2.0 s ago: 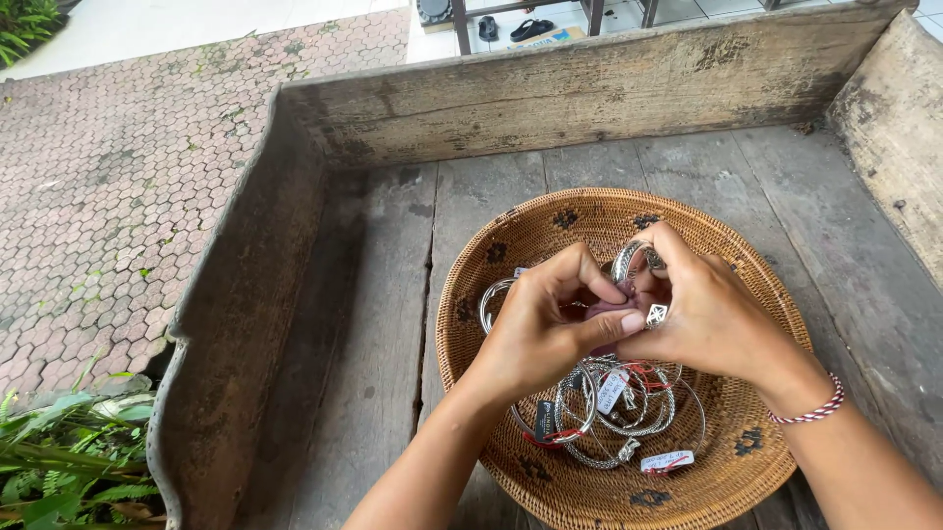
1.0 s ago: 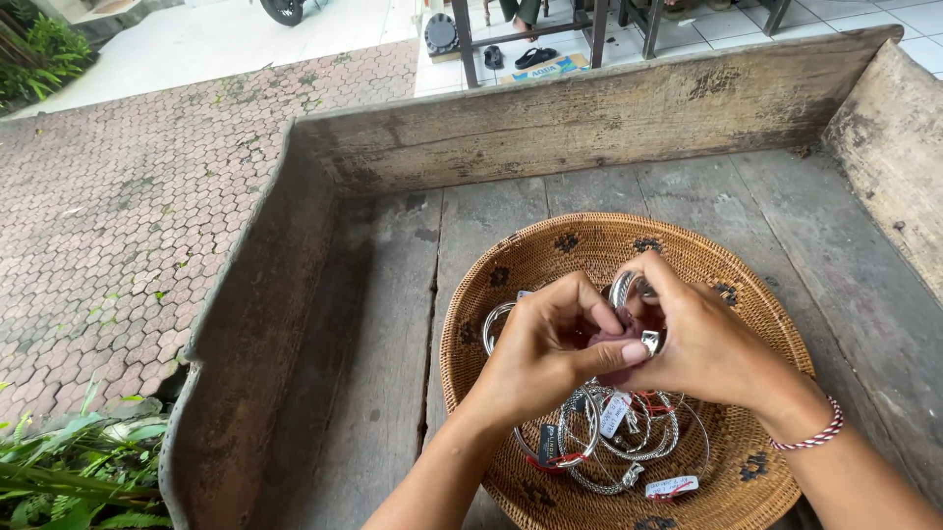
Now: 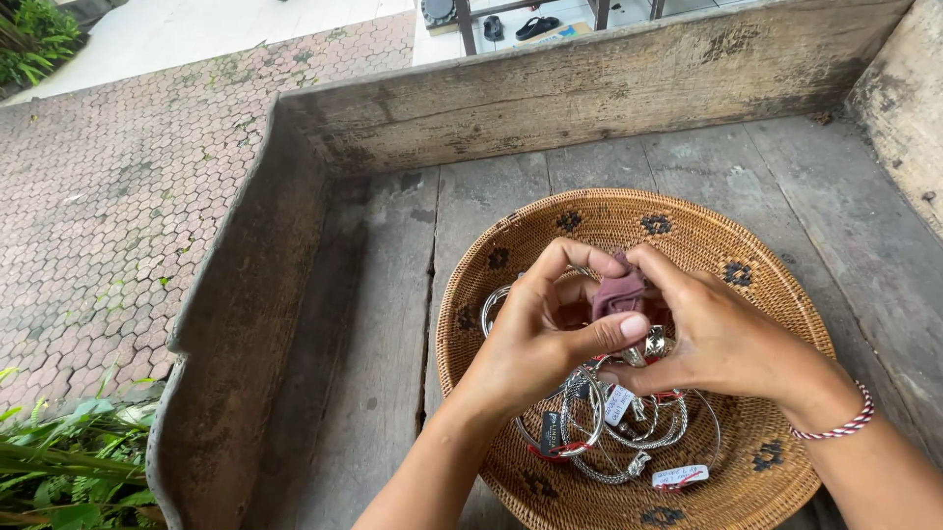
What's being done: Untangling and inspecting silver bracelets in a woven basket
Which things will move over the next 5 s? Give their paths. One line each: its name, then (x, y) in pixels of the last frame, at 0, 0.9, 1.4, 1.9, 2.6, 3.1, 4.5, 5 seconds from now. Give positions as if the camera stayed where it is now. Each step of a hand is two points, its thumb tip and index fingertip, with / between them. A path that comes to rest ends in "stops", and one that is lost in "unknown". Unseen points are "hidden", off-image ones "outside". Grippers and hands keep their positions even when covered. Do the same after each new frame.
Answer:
wide textured silver bangle: (637, 321) (641, 320) (643, 314) (647, 334) (609, 302) (615, 278) (583, 268) (586, 270)
small purple polishing cloth: (617, 291) (618, 282) (612, 282) (659, 305) (579, 253) (579, 261) (544, 263) (552, 263)
left hand: (639, 329)/(618, 279) (620, 295)/(621, 281) (594, 290)/(613, 269) (622, 316)/(665, 300) (578, 275)/(580, 260) (573, 282)/(583, 266) (544, 264)/(537, 264) (552, 266)/(547, 266)
right hand: (606, 382)/(613, 301) (621, 358)/(600, 278) (621, 364)/(623, 318) (623, 354)/(616, 326) (602, 357)/(581, 261) (638, 299)/(616, 302) (633, 299)/(624, 288) (633, 298)/(620, 305)

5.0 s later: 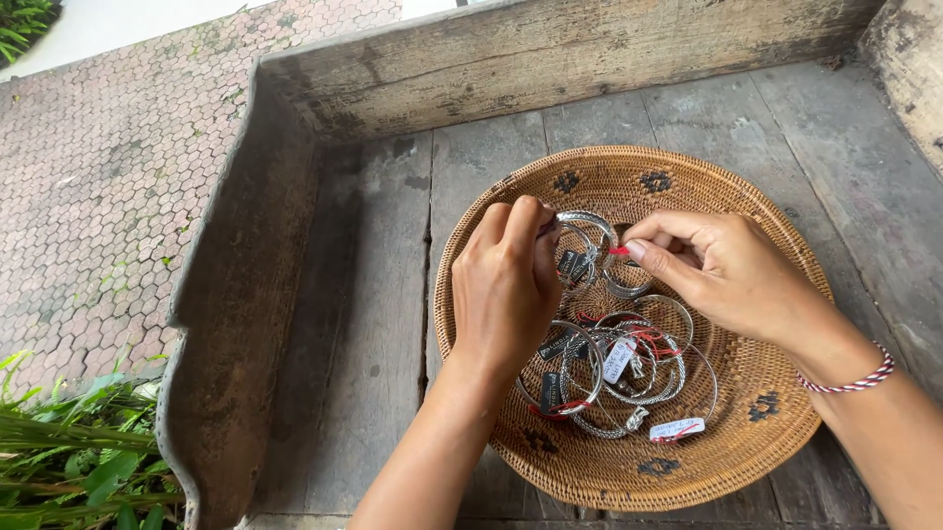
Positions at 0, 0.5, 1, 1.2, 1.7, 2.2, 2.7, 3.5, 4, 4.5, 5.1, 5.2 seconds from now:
wide textured silver bangle: (584, 231) (597, 238) (598, 244) (587, 246) (607, 248) (594, 250) (619, 255) (612, 246) (594, 244) (609, 259) (610, 248) (612, 262)
small purple polishing cloth: (548, 225) (564, 221) (571, 221) (548, 232) (578, 238) (563, 240) (573, 235) (594, 226) (576, 231) (592, 239) (568, 240) (592, 237)
left hand: (548, 228)/(543, 228) (564, 231)/(563, 227) (570, 243)/(572, 223) (564, 245)/(553, 238) (569, 239)/(586, 219) (583, 248)/(560, 257) (602, 246)/(607, 234) (585, 229)/(590, 222) (570, 242)/(553, 251) (572, 244)/(595, 221) (585, 245)/(575, 232) (577, 245)/(588, 227)
right hand: (632, 258)/(618, 266) (615, 268)/(615, 280) (615, 275)/(611, 277) (617, 292)/(618, 296) (620, 275)/(631, 299) (621, 300)/(633, 311) (611, 285)/(606, 298) (626, 272)/(630, 302) (621, 295)/(630, 300) (623, 289)/(637, 316) (628, 292)/(613, 315) (624, 299)/(615, 320)

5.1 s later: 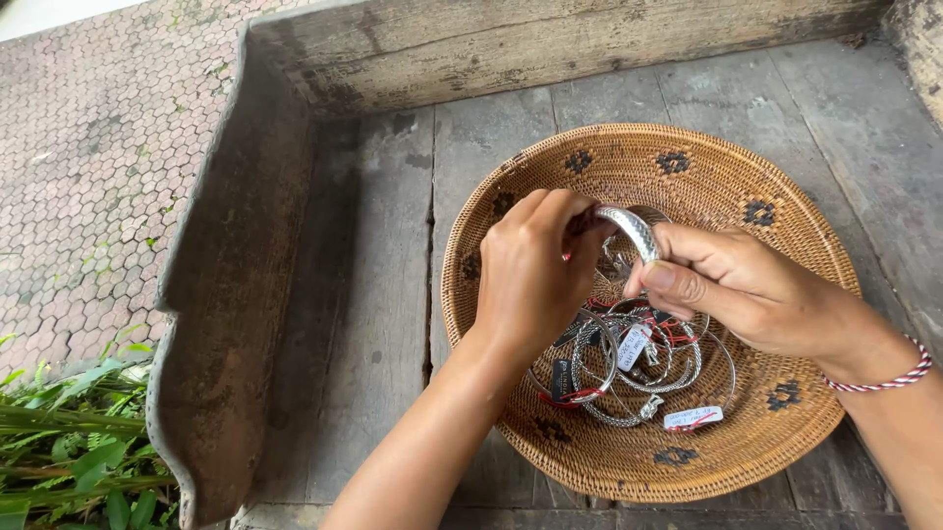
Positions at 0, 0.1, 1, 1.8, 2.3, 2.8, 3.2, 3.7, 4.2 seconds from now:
wide textured silver bangle: (629, 231) (632, 246) (627, 252) (620, 246) (630, 245) (633, 254) (622, 242) (624, 218) (635, 247)
small purple polishing cloth: (584, 222) (613, 219) (627, 220) (584, 230) (623, 207) (628, 222) (583, 221) (568, 215) (636, 216)
left hand: (602, 227)/(591, 213) (596, 227)/(609, 208) (619, 229)/(620, 193) (592, 237)/(594, 223) (606, 223)/(618, 192) (609, 229)/(634, 201) (597, 228)/(592, 223) (592, 214)/(577, 209) (621, 224)/(632, 199)
right hand: (648, 277)/(630, 301) (644, 284)/(632, 306) (632, 286)/(677, 298) (629, 297)/(622, 308) (637, 291)/(644, 305) (635, 287)/(674, 313) (637, 308)/(615, 305) (639, 268)/(611, 270) (637, 269)/(639, 290)

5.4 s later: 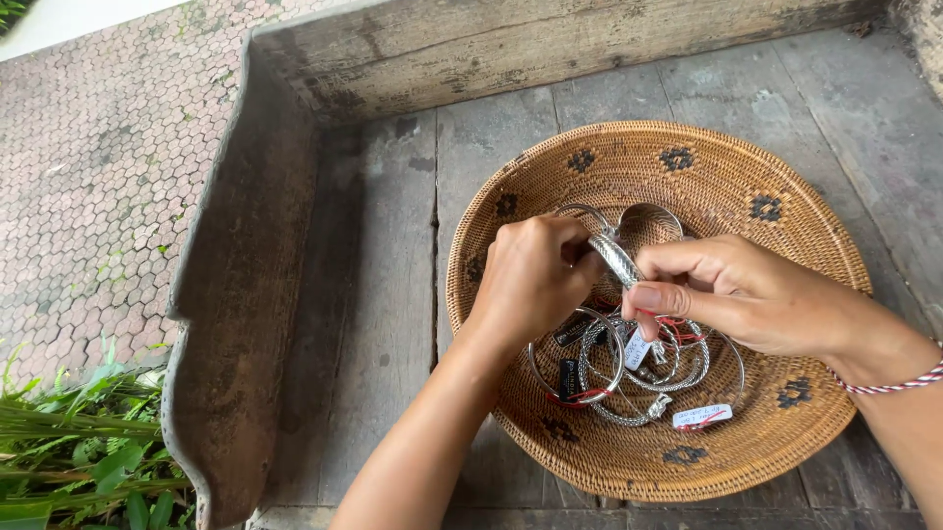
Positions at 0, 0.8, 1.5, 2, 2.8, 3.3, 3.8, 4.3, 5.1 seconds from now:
wide textured silver bangle: (616, 262) (617, 247) (645, 259) (624, 242) (632, 255) (625, 260) (642, 257) (627, 260) (624, 254)
small purple polishing cloth: hidden (610, 214) (596, 223) (587, 229) (623, 223) (607, 234) stops
left hand: (587, 260)/(570, 271) (592, 234)/(588, 208) (636, 234)/(640, 205) (611, 240)/(603, 237) (600, 236)/(623, 207) (606, 248)/(611, 226) (637, 235)/(640, 213) (617, 250)/(606, 252) (600, 251)/(590, 251)
right hand: (633, 297)/(661, 327) (631, 291)/(655, 321) (643, 269)/(658, 308) (649, 284)/(631, 313) (639, 292)/(638, 317) (639, 306)/(654, 338) (651, 271)/(669, 307) (643, 309)/(654, 336) (639, 299)/(633, 327)

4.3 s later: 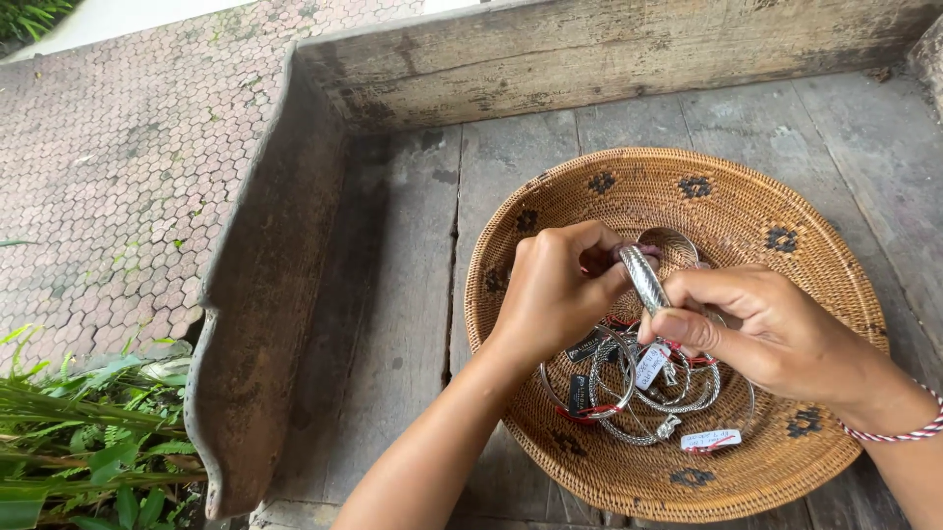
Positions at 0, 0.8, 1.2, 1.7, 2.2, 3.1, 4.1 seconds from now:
small purple polishing cloth: (616, 255) (620, 253) (639, 251) (602, 253) hidden hidden hidden
left hand: (633, 268)/(623, 270) (617, 269)/(606, 268) (621, 266)/(643, 244) (618, 271)/(598, 281) (645, 256)/(643, 238) (643, 286)/(624, 265) (638, 270)/(627, 259)
right hand: (657, 327)/(667, 355) (654, 317)/(645, 345) (650, 295)/(690, 334) (652, 316)/(641, 340) (649, 294)/(683, 331) (646, 298)/(697, 325) (653, 293)/(645, 322)

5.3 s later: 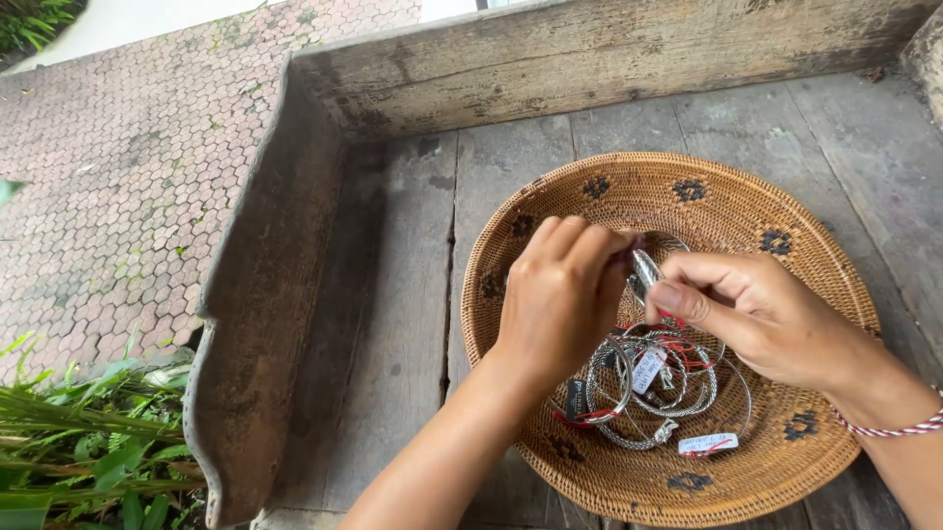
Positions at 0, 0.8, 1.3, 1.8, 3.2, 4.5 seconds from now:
small purple polishing cloth: (631, 247) (646, 264) (619, 257) (625, 253) (642, 262) (615, 273)
left hand: (613, 257)/(626, 241) (649, 249)/(645, 247) (615, 264)/(614, 251) (606, 264)/(624, 242) (643, 256)/(640, 240) (633, 284)/(614, 293)

